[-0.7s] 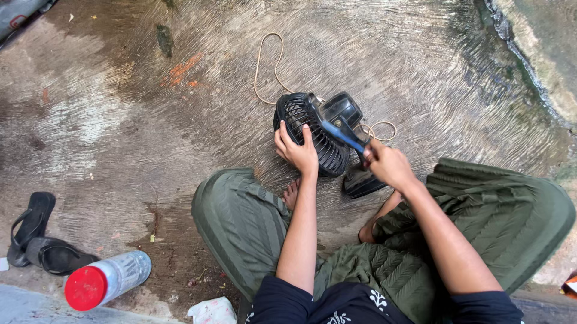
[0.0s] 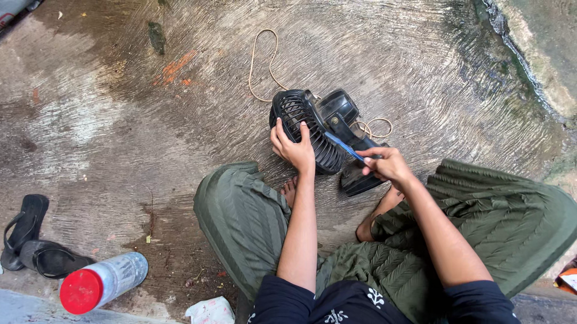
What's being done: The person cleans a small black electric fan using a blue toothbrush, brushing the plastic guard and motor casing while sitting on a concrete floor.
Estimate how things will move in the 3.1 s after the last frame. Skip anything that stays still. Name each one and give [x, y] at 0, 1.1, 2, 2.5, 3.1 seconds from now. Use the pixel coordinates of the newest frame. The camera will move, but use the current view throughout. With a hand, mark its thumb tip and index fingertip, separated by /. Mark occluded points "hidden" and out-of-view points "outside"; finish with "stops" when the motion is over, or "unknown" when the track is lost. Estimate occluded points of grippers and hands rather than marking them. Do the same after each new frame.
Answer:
blue toothbrush: [345, 148] [325, 132] [338, 158] [336, 158] [336, 153]
right hand: [366, 160]/[359, 154] [340, 150]/[337, 141] [349, 177]/[347, 166] [347, 177]/[345, 165] [351, 174]/[348, 163]

